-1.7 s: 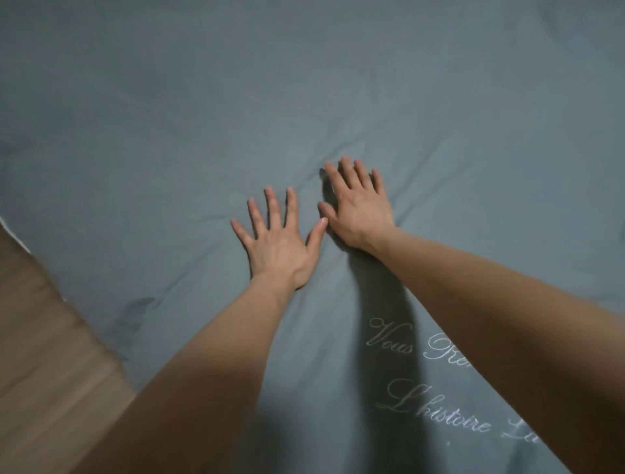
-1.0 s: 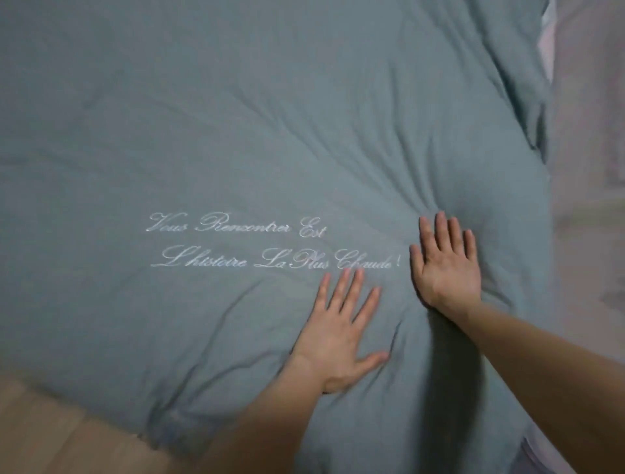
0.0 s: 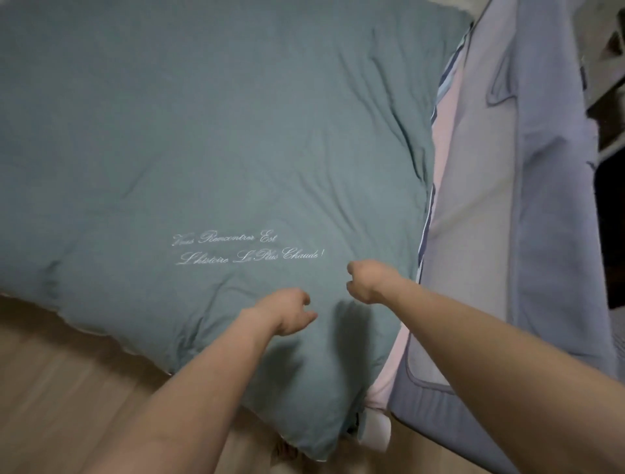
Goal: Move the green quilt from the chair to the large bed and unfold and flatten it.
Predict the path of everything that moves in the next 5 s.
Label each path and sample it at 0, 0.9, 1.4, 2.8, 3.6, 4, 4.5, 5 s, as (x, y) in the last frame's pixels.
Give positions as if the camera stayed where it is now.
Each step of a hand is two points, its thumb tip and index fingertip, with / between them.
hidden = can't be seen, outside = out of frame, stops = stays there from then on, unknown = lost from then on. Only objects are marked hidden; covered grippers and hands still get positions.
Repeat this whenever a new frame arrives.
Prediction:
green quilt: (195, 147) (266, 275) (282, 283) (343, 36) (355, 75) (390, 47) (349, 52) (318, 69)
left hand: (315, 309)/(306, 296) (292, 389)/(305, 401) (295, 394)/(292, 398) (463, 108)/(439, 115) (424, 128)/(406, 123) (452, 98)/(442, 99) (380, 79)/(375, 84) (332, 80)/(314, 80)
right hand: (355, 281)/(355, 274) (226, 368)/(204, 350) (318, 394)/(294, 380) (476, 57)/(461, 60) (421, 98)/(408, 98) (449, 82)/(444, 89) (395, 70)/(389, 75) (324, 79)/(311, 71)

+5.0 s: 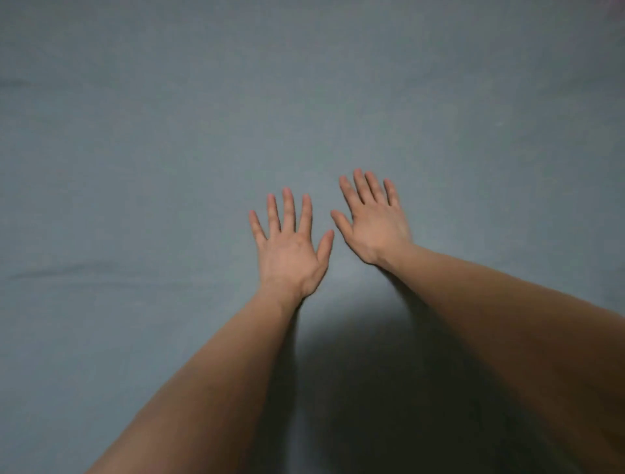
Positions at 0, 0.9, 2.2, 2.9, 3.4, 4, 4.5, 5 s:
green quilt: (303, 186) outside outside outside outside outside (187, 175) (187, 175)
left hand: (329, 231)/(305, 196) outside outside outside outside outside outside outside
right hand: (335, 213)/(345, 180) outside outside outside outside outside outside outside

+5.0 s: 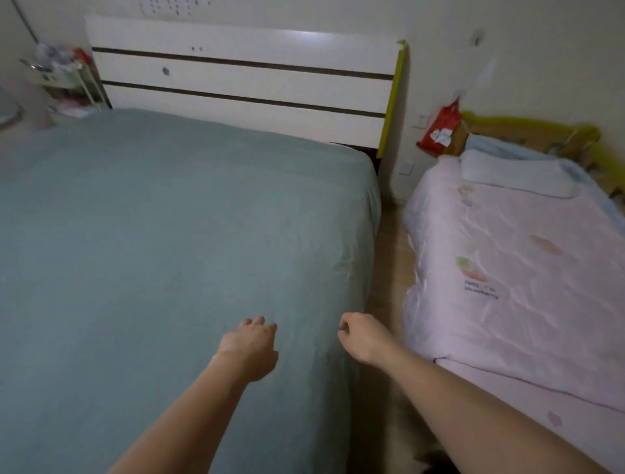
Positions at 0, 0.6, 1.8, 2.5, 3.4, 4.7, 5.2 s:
green quilt: (166, 264) (166, 264) (324, 142) (341, 145) (355, 173) (336, 158) (347, 169)
left hand: (277, 346)/(274, 328) (350, 182)/(344, 181) (361, 149)/(363, 149) (367, 145)/(365, 149) (368, 152)/(364, 153) (338, 140)/(337, 142) (358, 148)/(357, 148)
right hand: (341, 328)/(342, 333) (413, 182)/(416, 191) (375, 160)/(376, 159) (376, 153)/(376, 156) (386, 173)/(385, 177) (352, 141)/(355, 143) (377, 159)/(376, 160)

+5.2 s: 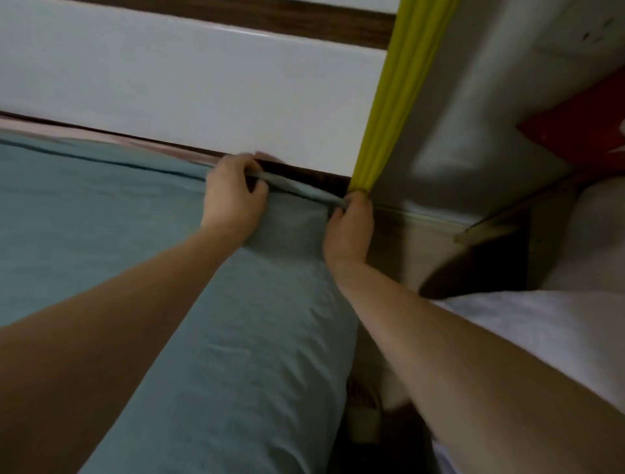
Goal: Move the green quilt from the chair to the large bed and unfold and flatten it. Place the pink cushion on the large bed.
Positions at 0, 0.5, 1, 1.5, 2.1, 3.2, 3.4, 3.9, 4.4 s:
green quilt: (205, 313) (175, 255) outside stops
left hand: (260, 178)/(258, 167) (335, 245)/(334, 216) (324, 283)/(323, 272) unknown
right hand: (344, 209)/(339, 207) (345, 257)/(355, 248) (391, 333)/(392, 339) unknown

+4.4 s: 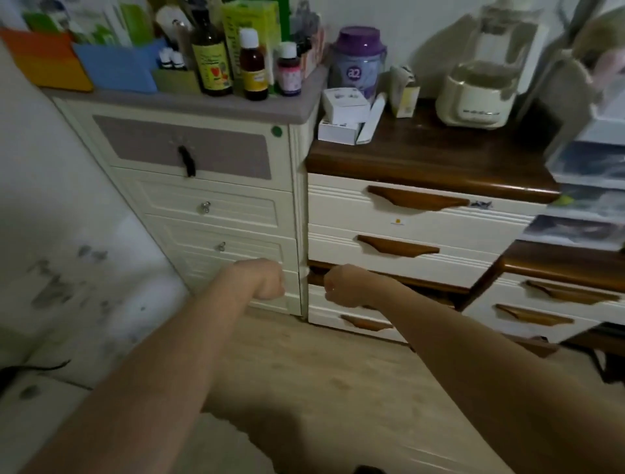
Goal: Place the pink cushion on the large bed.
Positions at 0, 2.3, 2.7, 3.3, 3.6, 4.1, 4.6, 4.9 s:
left hand: (281, 287)/(276, 286) outside outside unknown

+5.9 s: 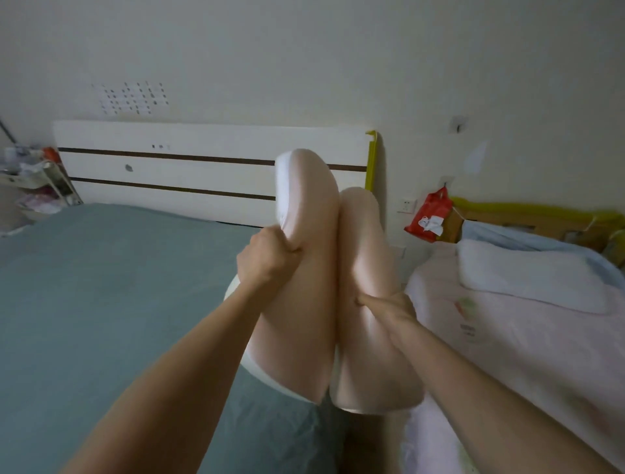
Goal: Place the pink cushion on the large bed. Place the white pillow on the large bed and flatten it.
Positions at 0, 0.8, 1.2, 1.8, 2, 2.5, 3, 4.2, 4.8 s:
pink cushion: (327, 293) (250, 196) (234, 193) (246, 206) (250, 211) (252, 225) (249, 224) (246, 216) hidden
left hand: (299, 246)/(286, 244) (248, 160)/(251, 166) (226, 170)/(228, 174) (237, 193)/(236, 199) (237, 199)/(235, 196) (249, 239)/(232, 259) (244, 238)/(237, 254) (233, 247)/(222, 257) outside
right hand: (355, 300)/(378, 299) (272, 186)/(275, 172) (252, 181)/(253, 181) (255, 204)/(254, 205) (249, 206)/(250, 208) (260, 213)/(259, 213) (257, 211)/(256, 211) (245, 234)/(245, 239) outside

